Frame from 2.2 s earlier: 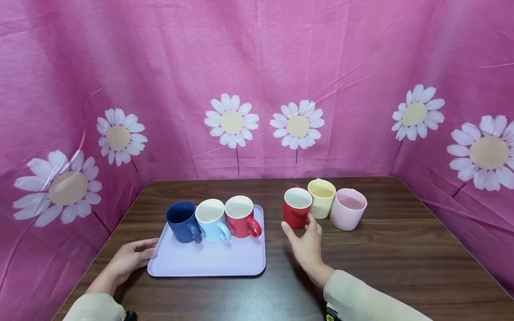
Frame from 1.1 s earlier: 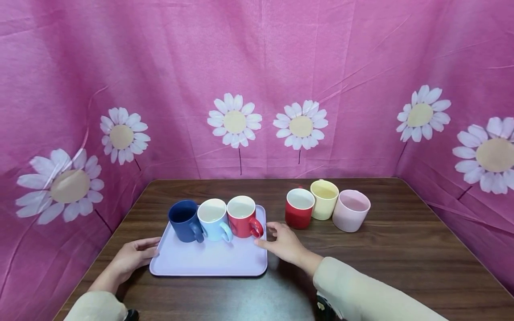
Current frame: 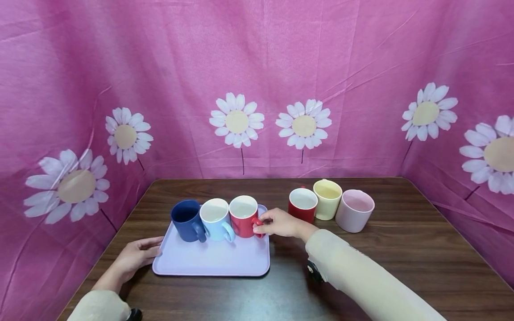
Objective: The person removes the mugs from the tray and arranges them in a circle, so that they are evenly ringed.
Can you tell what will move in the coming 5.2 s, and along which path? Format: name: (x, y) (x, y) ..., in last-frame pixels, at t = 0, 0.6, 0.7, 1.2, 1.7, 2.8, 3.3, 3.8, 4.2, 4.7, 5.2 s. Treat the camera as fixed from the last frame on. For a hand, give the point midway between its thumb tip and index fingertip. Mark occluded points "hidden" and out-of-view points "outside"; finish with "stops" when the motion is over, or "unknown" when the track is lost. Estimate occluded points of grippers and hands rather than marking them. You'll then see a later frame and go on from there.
red mug with white interior: (244, 217) (244, 216) (244, 217) (246, 222) (253, 227) (289, 236) (320, 237) (348, 239) (360, 239) (367, 239) (369, 237)
right hand: (259, 233) (261, 233) (261, 234) (265, 238) (276, 241) (319, 251) (353, 256) (383, 260) (396, 260) (401, 260) (404, 256)

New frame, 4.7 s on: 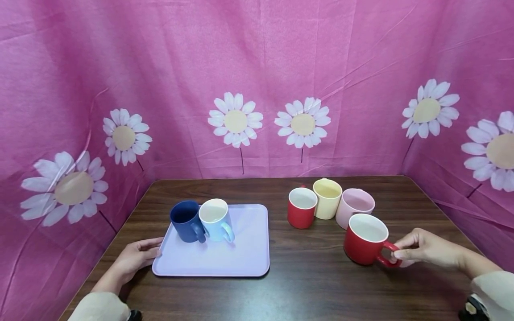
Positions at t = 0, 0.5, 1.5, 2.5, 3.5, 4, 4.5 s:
right hand: (401, 260) (404, 256) (410, 233) (364, 195) (287, 214) (262, 226) (245, 235)

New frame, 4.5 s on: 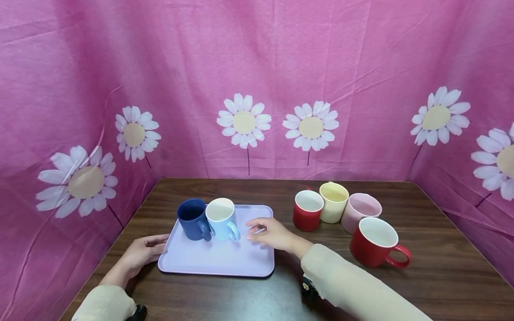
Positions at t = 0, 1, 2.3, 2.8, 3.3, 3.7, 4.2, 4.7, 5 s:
light blue mug: (222, 219) (221, 219) (228, 228) (235, 237) (251, 236) (269, 234) (290, 239) (309, 247) (324, 252)
right hand: (251, 235) (235, 231) (249, 243) (260, 249) (277, 249) (296, 250) (319, 256) (341, 267) (356, 274)

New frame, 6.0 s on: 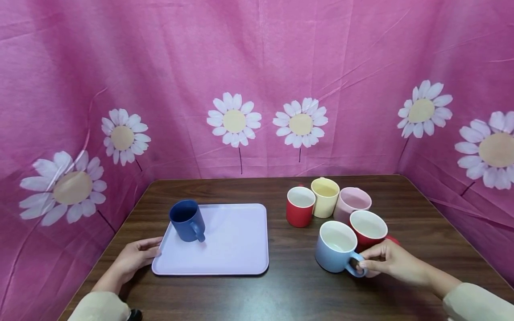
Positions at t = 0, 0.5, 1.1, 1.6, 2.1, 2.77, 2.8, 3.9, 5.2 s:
right hand: (366, 270) (367, 269) (376, 267) (379, 244) (348, 224) (295, 221) (292, 222) (230, 226) (198, 231)

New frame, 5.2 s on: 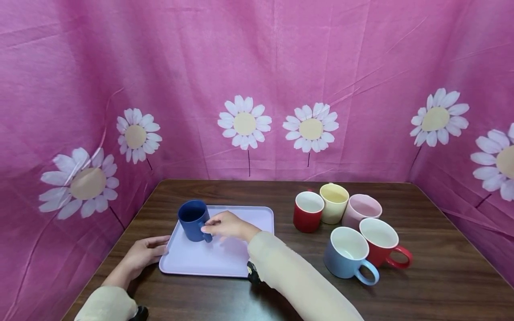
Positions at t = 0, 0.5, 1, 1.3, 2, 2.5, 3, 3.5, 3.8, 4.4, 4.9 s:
dark blue mug: (194, 220) (194, 221) (194, 228) (196, 235) (214, 236) (235, 236) (252, 239) (270, 240) (280, 243) (297, 243) (304, 240)
right hand: (206, 232) (204, 234) (211, 240) (216, 244) (236, 245) (258, 248) (276, 254) (291, 259) (299, 264) (311, 266) (313, 262)

